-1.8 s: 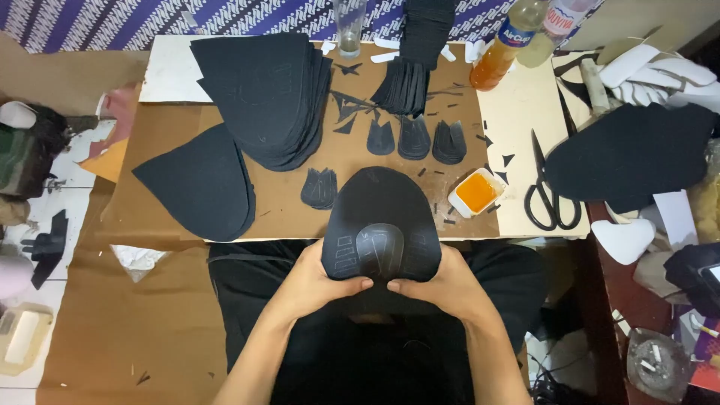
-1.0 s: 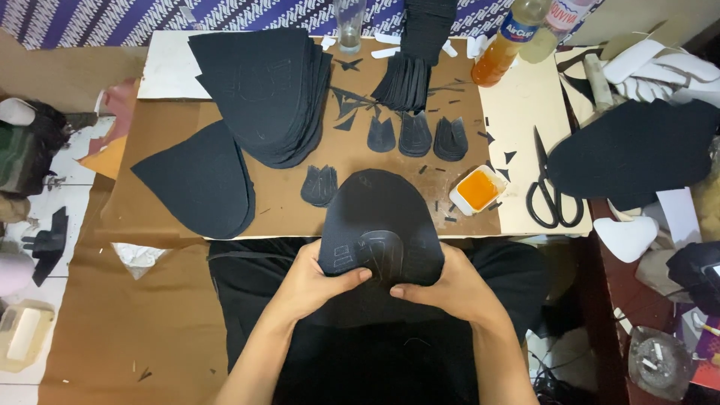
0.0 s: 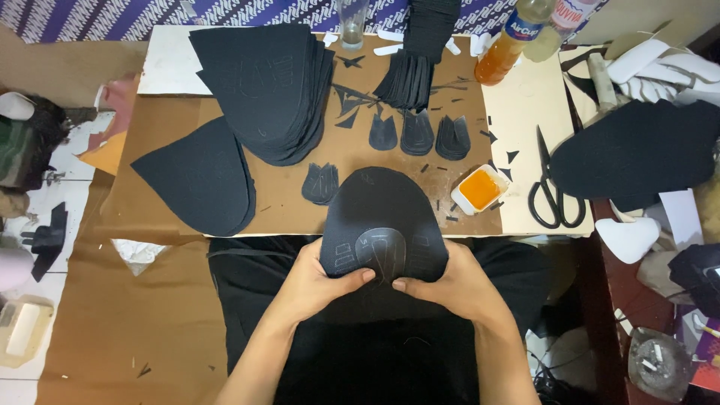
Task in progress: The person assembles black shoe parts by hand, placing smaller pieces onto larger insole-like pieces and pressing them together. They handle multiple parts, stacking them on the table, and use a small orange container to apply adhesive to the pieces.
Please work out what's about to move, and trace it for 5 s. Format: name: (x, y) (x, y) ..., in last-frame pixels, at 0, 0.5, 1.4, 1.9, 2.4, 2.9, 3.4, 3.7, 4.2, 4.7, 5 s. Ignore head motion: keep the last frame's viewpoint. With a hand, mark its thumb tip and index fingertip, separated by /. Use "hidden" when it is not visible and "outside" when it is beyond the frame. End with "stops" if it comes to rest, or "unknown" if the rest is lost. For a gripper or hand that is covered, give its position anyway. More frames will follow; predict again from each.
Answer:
black shoe upper with attached patch: (382, 246) (381, 248) (382, 249) (383, 250) (382, 256) (381, 260) (379, 261) (365, 239) (380, 234) (390, 244) (373, 224)
left hand: (373, 280)/(369, 250) (369, 278)/(368, 248) (374, 278)/(372, 247) (367, 267)/(369, 248) (360, 251)/(363, 254) (364, 254)/(366, 245) (366, 255)/(367, 237) (329, 228)/(334, 218) (289, 226)/(321, 211) (366, 262)/(362, 254) (373, 256)/(364, 235)
right hand: (399, 290)/(399, 252) (399, 291)/(399, 254) (400, 292)/(399, 250) (397, 290)/(398, 249) (398, 295)/(397, 254) (398, 294)/(396, 252) (403, 298)/(398, 240) (454, 234)/(454, 198) (405, 251)/(423, 211) (443, 227)/(424, 191) (385, 246)/(397, 221)

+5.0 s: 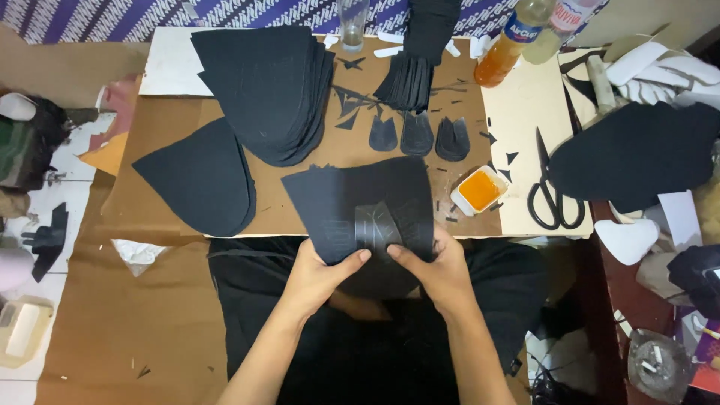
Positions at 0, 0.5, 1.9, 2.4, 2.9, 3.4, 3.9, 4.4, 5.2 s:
black shoe upper with attached patch: (372, 225) (374, 240) (379, 251) (379, 241) (377, 235) (376, 239) (388, 251) (389, 255) (376, 252)
left hand: (372, 257)/(363, 237) (373, 248)/(363, 227) (371, 229)/(360, 218) (376, 253)/(365, 229) (375, 259)/(366, 256) (370, 253)/(367, 238) (377, 250)/(370, 232) (381, 257)/(377, 240) (366, 259)/(360, 249)
right hand: (384, 247)/(396, 223) (381, 267)/(399, 236) (392, 229)/(405, 222) (381, 252)/(397, 236) (384, 259)/(389, 242) (387, 259)/(392, 247) (395, 267)/(402, 250) (394, 263)/(403, 244) (390, 271)/(399, 252)

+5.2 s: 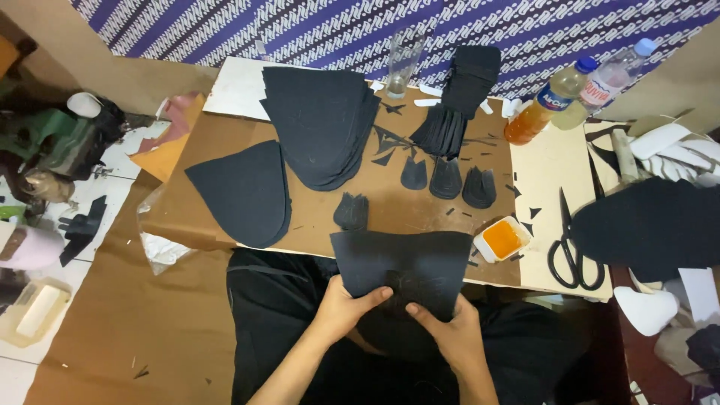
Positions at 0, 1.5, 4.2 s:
black shoe upper with attached patch: (399, 283) (431, 291) (255, 87)
thick stack of black shoe uppers: (321, 124) (332, 118) (348, 101)
black shoe upper panel: (655, 226) (655, 226) (644, 212)
left hand: (390, 288)/(384, 278) (313, 127)/(317, 129) unknown
right hand: (410, 304)/(420, 286) (443, 296)/(453, 290) (618, 238)/(664, 263)

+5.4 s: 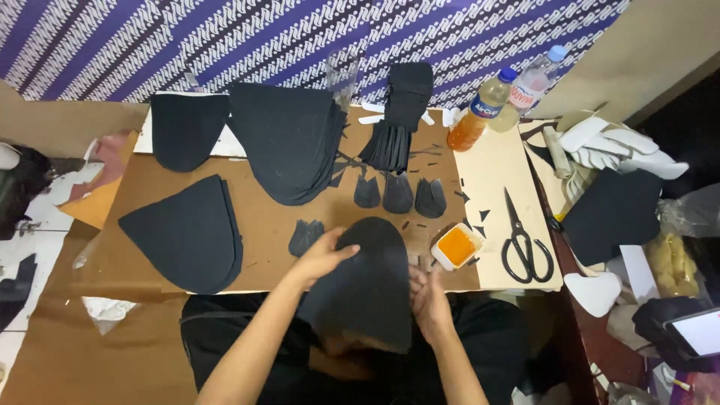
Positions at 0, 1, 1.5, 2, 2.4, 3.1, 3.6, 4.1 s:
black shoe upper panel: (362, 287) (366, 263) stops
small dark tulip-shaped patch: (367, 192) (366, 204) (372, 277) (371, 274) (372, 263) stops
left hand: (358, 245)/(354, 231) (352, 207)/(355, 206) (357, 276)/(355, 273) (364, 269)/(358, 272) (363, 262)/(360, 266) (362, 259)/(357, 267) (360, 259)/(354, 266) (356, 258)/(355, 264)
right hand: (427, 269)/(403, 262) (402, 249)/(399, 247) (378, 274)/(384, 262) (383, 272)/(387, 269) (381, 260)/(386, 258) stops

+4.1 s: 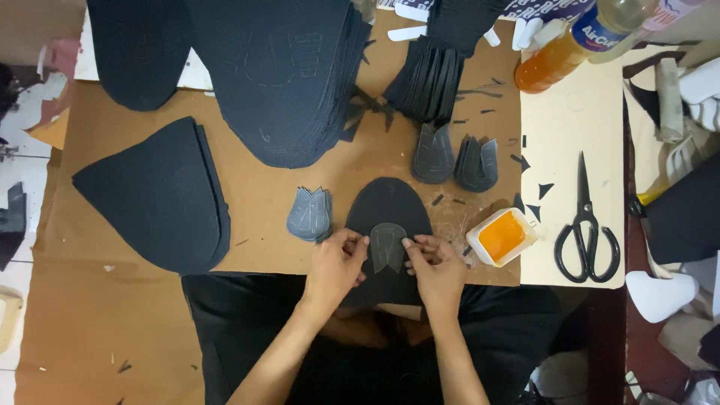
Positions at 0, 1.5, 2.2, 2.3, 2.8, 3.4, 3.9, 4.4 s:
left hand: (369, 242)/(368, 246) (379, 253)/(377, 232) (372, 249)/(377, 234) (371, 251)/(377, 237) (362, 255)/(359, 252) (379, 261)/(382, 240) stops
right hand: (403, 243)/(414, 239) (401, 250)/(405, 224) (400, 245)/(414, 227) (400, 245)/(414, 228) (398, 243)/(410, 227) (431, 256)/(454, 234) (403, 247)/(420, 223) (394, 252)/(407, 235)

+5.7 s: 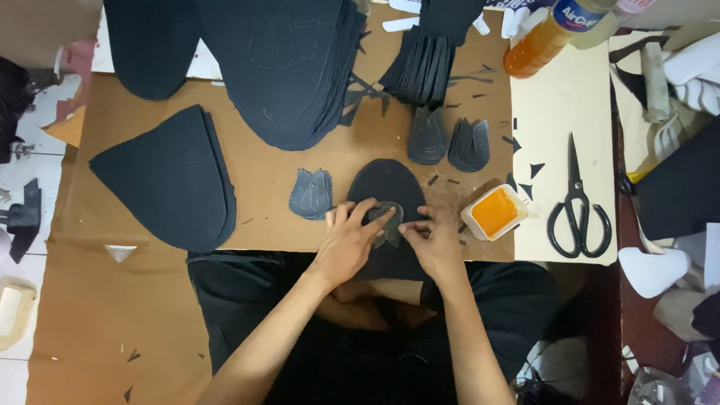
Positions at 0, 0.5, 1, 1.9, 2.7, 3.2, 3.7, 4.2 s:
left hand: (379, 230)/(392, 216) (385, 235)/(394, 217) (387, 239)/(393, 215) (380, 242)/(387, 212) (380, 242)/(386, 208) (379, 241)/(376, 206) (379, 242)/(387, 208) (378, 264)/(387, 233)
right hand: (403, 228)/(417, 210) (403, 233)/(420, 218) (403, 234)/(419, 208) (402, 242)/(404, 204) (388, 238)/(405, 198) (376, 240)/(400, 200) (387, 240)/(407, 201) (382, 266)/(397, 229)

